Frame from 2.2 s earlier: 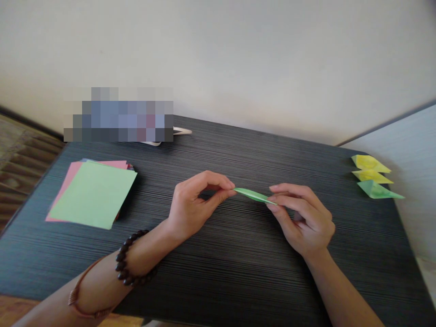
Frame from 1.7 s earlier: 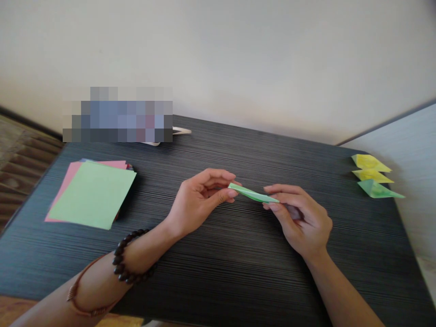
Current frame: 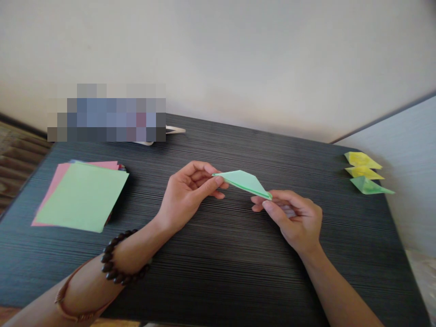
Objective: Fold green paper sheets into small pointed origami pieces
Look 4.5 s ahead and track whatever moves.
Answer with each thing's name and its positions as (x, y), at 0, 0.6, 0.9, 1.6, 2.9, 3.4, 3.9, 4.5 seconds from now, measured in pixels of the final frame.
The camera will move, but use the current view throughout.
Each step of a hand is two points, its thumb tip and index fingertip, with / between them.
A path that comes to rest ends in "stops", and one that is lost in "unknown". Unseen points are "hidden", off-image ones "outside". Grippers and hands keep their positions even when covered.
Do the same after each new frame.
folded light green origami paper: (243, 182) (238, 194) (238, 197) (225, 210) (244, 214) (244, 217) (228, 214) (222, 221)
left hand: (222, 179)/(216, 174) (233, 200)/(230, 194) (236, 206)/(234, 199) (242, 218)/(244, 221) (239, 217)/(243, 217) (241, 218)/(243, 216) (240, 220)/(245, 217) (242, 224)/(246, 224)
right hand: (264, 205)/(263, 197) (261, 205)/(257, 201) (264, 202)/(261, 200) (251, 214)/(251, 211) (250, 219)/(247, 218) (249, 222)/(244, 220) (251, 220)/(247, 219) (251, 224)/(246, 221)

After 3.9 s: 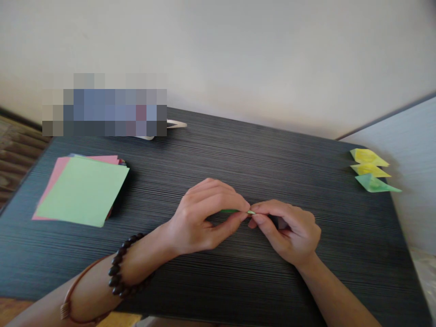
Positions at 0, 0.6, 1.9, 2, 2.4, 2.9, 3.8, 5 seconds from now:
folded light green origami paper: (230, 211) (225, 217) (225, 215) (225, 213) (223, 213) (221, 216) (220, 210) (234, 201)
left hand: (243, 216)/(248, 213) (244, 220)/(249, 221) (245, 224)/(250, 225) (246, 226)/(249, 225) (251, 224)/(248, 223) (248, 225)/(245, 214) (249, 219)/(243, 212) (242, 209)/(240, 190)
right hand: (254, 217)/(250, 216) (254, 220)/(249, 218) (253, 221)/(251, 221) (254, 220)/(250, 222) (257, 221)/(254, 222) (255, 221)/(251, 218) (254, 225)/(248, 224) (261, 200)/(258, 203)

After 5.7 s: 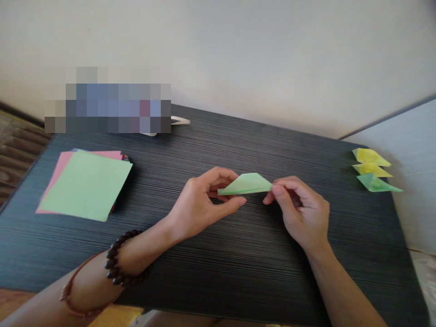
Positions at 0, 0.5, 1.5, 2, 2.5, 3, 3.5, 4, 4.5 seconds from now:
folded light green origami paper: (247, 185) (254, 186) (258, 181) (257, 175) (251, 172) (255, 173) (254, 174) (250, 181) (248, 186)
left hand: (245, 203)/(241, 184) (235, 191)/(217, 187) (229, 181)/(225, 172) (229, 179)/(228, 178) (226, 168)/(223, 163) (229, 177)/(231, 172) (222, 184)/(238, 176) (217, 181)/(230, 181) (223, 188)/(229, 189)
right hand: (273, 190)/(270, 193) (280, 190)/(278, 188) (283, 191)/(279, 193) (274, 188)/(270, 194) (269, 188)/(266, 193) (275, 185)/(271, 195) (275, 184)/(273, 194) (270, 185)/(273, 200) (266, 194)/(269, 205)

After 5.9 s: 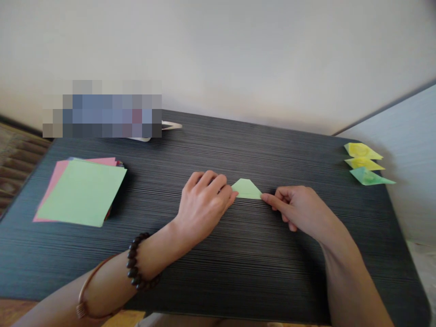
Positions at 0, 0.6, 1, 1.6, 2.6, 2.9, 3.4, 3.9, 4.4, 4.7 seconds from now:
folded light green origami paper: (245, 189) (245, 189) (246, 186) (251, 183) (246, 183) (239, 186) (237, 186) (234, 192) (235, 197) (235, 199)
left hand: (235, 191)/(225, 198) (236, 194)/(224, 200) (241, 201)/(247, 186) (240, 198)/(247, 191) (236, 194)/(242, 183) (231, 191)/(240, 167) (233, 188)/(238, 175) (227, 188)/(236, 179) (227, 191)/(237, 183) (230, 193)/(237, 186)
right hand: (263, 198)/(278, 213) (262, 195)/(280, 214) (260, 193)/(273, 204) (251, 190)/(248, 184) (248, 192)/(243, 179) (245, 195)/(239, 185) (243, 197)/(239, 189) (245, 197)/(244, 193) stops

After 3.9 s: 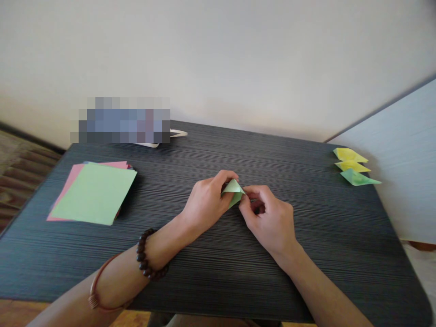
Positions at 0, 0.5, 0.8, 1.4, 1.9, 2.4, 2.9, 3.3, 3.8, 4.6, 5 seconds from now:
folded light green origami paper: (235, 192) (236, 197) (236, 199) (240, 203) (243, 204) (239, 205) (239, 203) stops
left hand: (229, 189)/(236, 180) (229, 192)/(237, 184) (231, 193)/(238, 187) (228, 201)/(237, 198) (233, 206)/(243, 205) (226, 204)/(239, 198) (225, 205)/(238, 202) (226, 205)/(236, 203) (229, 203)/(236, 196) (235, 207)/(236, 194) (237, 206)/(238, 195)
right hand: (245, 196)/(244, 192) (248, 198)/(244, 192) (247, 199)/(244, 195) (253, 203)/(242, 194) (256, 210)/(244, 197) (255, 209)/(242, 198) (255, 208)/(242, 196) (256, 210)/(239, 197) (255, 212)/(239, 197) (256, 210)/(244, 196) (251, 205)/(244, 197)

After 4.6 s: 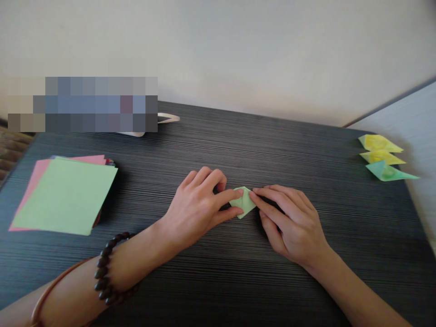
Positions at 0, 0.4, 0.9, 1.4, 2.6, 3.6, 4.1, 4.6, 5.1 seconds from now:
left hand: (239, 209)/(241, 194) (242, 208)/(242, 194) (242, 209)/(235, 198) (241, 208)/(229, 200) (240, 209)/(239, 192) (235, 212)/(237, 209) (233, 231)/(244, 215) (240, 231)/(248, 208) (243, 237)/(246, 209)
right hand: (264, 213)/(250, 196) (259, 207)/(250, 197) (257, 203)/(250, 194) (259, 204)/(256, 199) (258, 204)/(247, 190) (260, 206)/(254, 202) (258, 214)/(250, 202) (258, 213)/(241, 195) (256, 212)/(238, 194)

